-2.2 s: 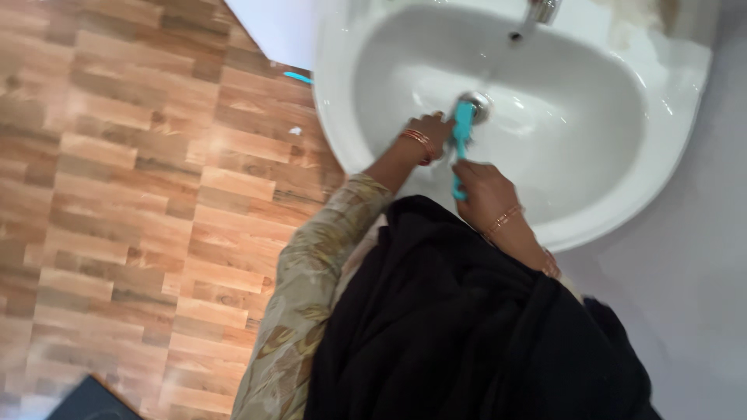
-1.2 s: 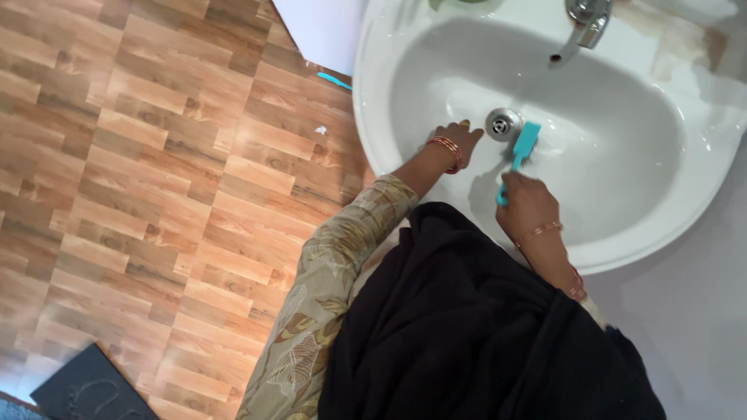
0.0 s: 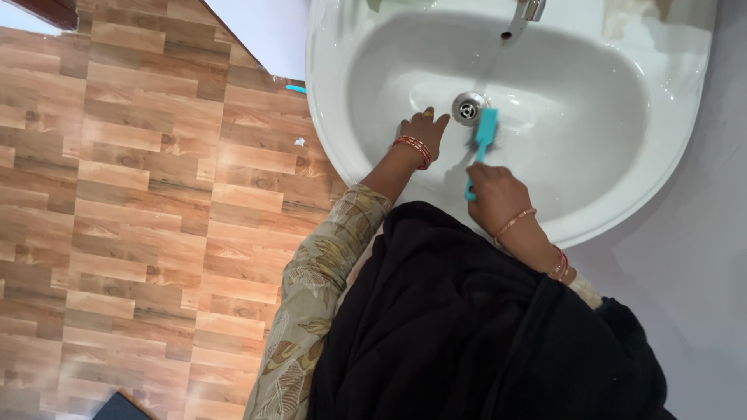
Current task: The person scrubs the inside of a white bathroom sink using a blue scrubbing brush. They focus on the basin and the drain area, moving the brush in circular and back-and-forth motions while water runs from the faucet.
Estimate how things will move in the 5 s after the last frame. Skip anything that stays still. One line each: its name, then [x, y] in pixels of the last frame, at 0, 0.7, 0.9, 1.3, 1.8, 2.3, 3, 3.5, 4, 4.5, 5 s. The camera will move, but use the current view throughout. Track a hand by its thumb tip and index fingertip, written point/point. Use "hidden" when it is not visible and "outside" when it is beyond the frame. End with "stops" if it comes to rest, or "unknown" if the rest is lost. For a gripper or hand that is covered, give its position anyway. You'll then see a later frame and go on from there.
turquoise scrubbing brush: [482, 146] [489, 132] [459, 149] [460, 153] [473, 134] [498, 141] [472, 138] [498, 137] [507, 148] [492, 155] [481, 147]
right hand: [477, 194]/[470, 172] [471, 179]/[467, 159] [466, 200]/[458, 177] [464, 203]/[457, 181] [469, 183]/[463, 165] [481, 187]/[476, 167] [474, 194]/[468, 172] [484, 186]/[477, 169] [490, 193]/[486, 177] [487, 206]/[482, 186] [481, 201]/[474, 183]

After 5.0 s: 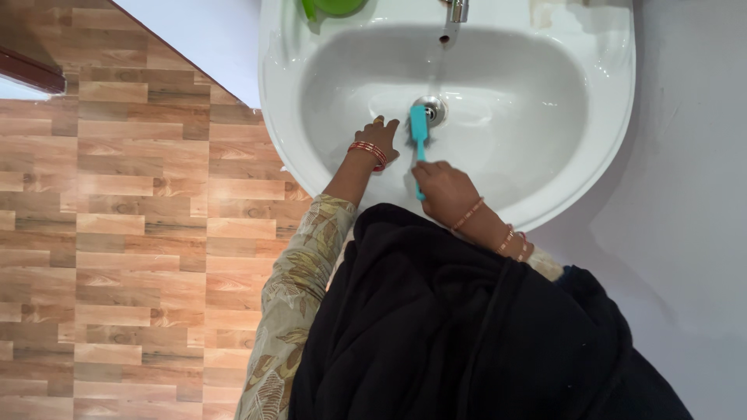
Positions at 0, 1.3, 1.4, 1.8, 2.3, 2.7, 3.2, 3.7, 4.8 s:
turquoise scrubbing brush: [420, 142] [416, 137] [442, 136] [444, 132] [421, 142] [418, 145] [404, 142] [422, 122] [409, 141]
right hand: [430, 192]/[420, 176] [427, 180]/[418, 166] [435, 178]/[430, 164] [436, 172]/[430, 157] [434, 181]/[423, 164] [436, 185]/[423, 167] [428, 178]/[415, 162] [429, 162]/[418, 144] [430, 180]/[418, 163]

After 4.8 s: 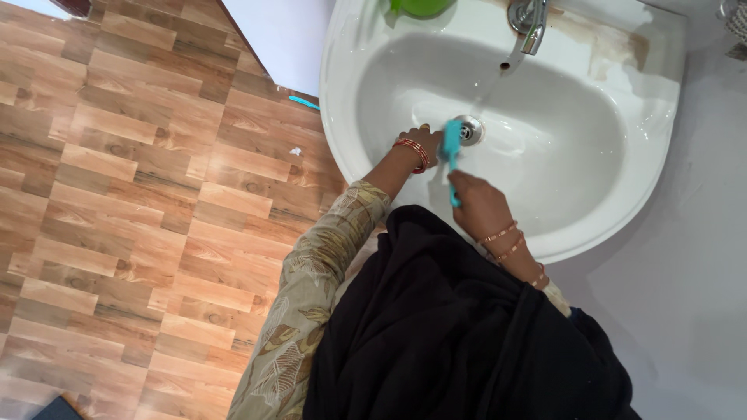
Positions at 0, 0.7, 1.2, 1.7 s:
turquoise scrubbing brush: [452, 156] [455, 160] [447, 155] [484, 143]
right hand: [461, 198]/[454, 179] [467, 201]/[459, 180] [462, 198]/[453, 176] [471, 185]/[465, 167]

